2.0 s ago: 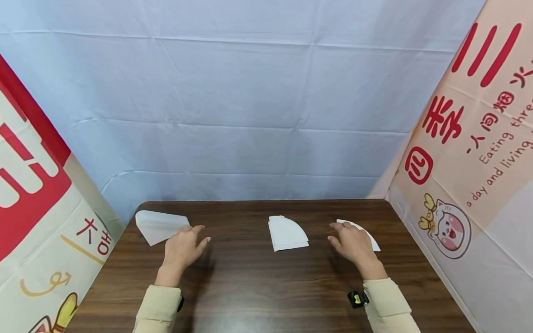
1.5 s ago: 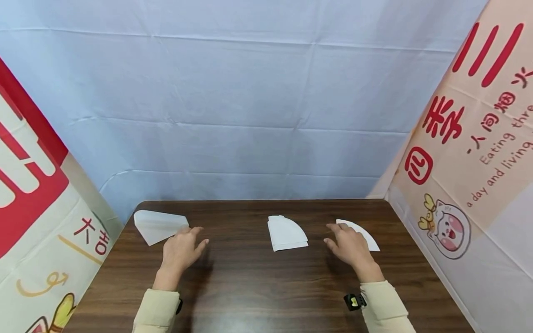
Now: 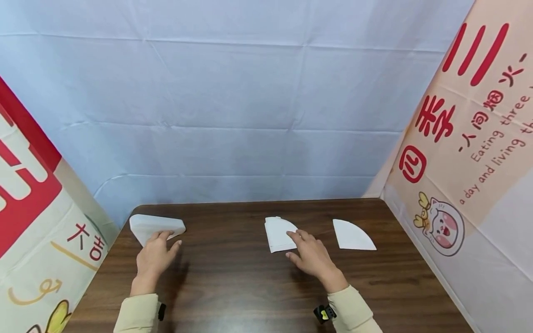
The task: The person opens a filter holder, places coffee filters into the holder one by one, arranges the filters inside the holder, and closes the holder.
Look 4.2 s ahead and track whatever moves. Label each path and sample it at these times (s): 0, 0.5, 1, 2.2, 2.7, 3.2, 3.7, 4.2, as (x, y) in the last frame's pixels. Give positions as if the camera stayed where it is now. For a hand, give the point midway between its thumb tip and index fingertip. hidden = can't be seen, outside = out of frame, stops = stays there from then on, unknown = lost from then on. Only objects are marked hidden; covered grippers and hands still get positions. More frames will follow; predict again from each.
left hand: (183, 236) (174, 233) (162, 237) (139, 228) (143, 223) (144, 222) (145, 227) (146, 231)
right hand: (293, 242) (284, 244) (275, 246) (252, 247) (245, 246) (240, 241) stops

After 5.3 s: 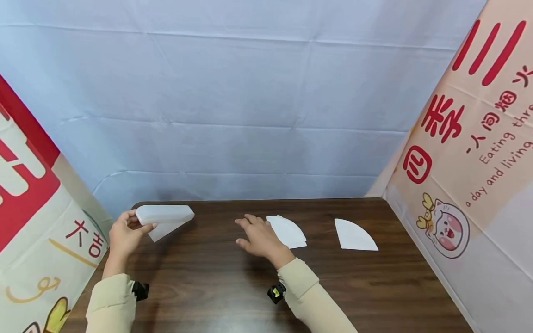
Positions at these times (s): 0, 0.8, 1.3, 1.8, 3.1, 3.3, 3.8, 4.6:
translucent plastic filter holder: (163, 220) (188, 228) (200, 232) (214, 237) (239, 249) stops
left hand: (154, 218) (178, 225) (192, 230) (206, 234) (232, 246) stops
right hand: (242, 230) (258, 230) (268, 232) (276, 233) (291, 239) (290, 239) (285, 239) (262, 242)

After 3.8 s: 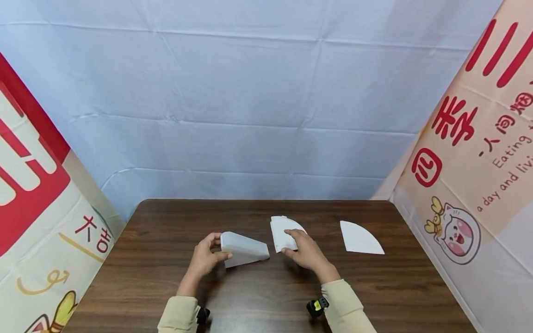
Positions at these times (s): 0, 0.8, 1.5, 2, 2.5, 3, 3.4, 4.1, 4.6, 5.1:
right hand: (290, 240) (266, 242) (247, 245) (244, 244) (243, 244) (243, 244) (244, 245) (245, 244) (253, 242) (262, 241)

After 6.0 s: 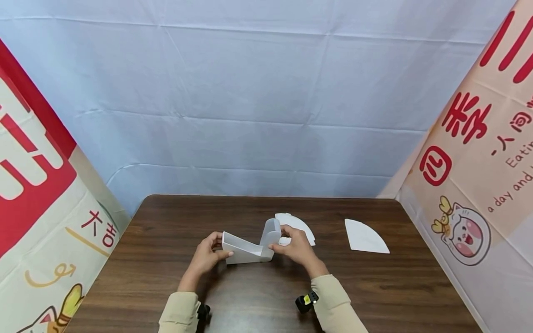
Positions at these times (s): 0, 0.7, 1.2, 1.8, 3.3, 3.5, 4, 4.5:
white paper coffee filter: (296, 226) (296, 226) (296, 226) (296, 226) (296, 226) (296, 226) (296, 226) (285, 219)
right hand: (278, 239) (286, 241) (291, 243) (295, 245) (302, 237) (304, 235) (304, 230) (304, 226)

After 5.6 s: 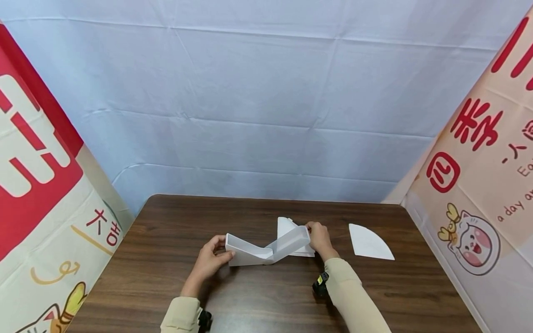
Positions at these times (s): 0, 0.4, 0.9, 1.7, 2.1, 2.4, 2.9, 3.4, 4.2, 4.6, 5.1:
white paper coffee filter: (291, 228) (291, 228) (291, 224) (293, 218) (294, 213) (289, 208) (280, 211) (269, 214) (260, 226) (258, 229) (254, 231)
right hand: (310, 231) (310, 231) (312, 223) (315, 215) (316, 212) (313, 209) (305, 209) (295, 213) (284, 223) (281, 226) (279, 230)

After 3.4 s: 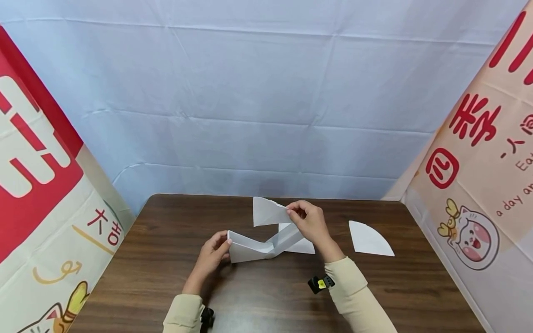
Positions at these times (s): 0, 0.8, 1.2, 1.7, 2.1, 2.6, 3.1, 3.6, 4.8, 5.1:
white paper coffee filter: (269, 212) (260, 223) (258, 227) (254, 229) (251, 233) (249, 236) (247, 238) stops
right hand: (294, 210) (284, 220) (281, 224) (278, 227) (276, 232) (272, 233) (269, 235) (266, 240) (265, 238) (267, 244)

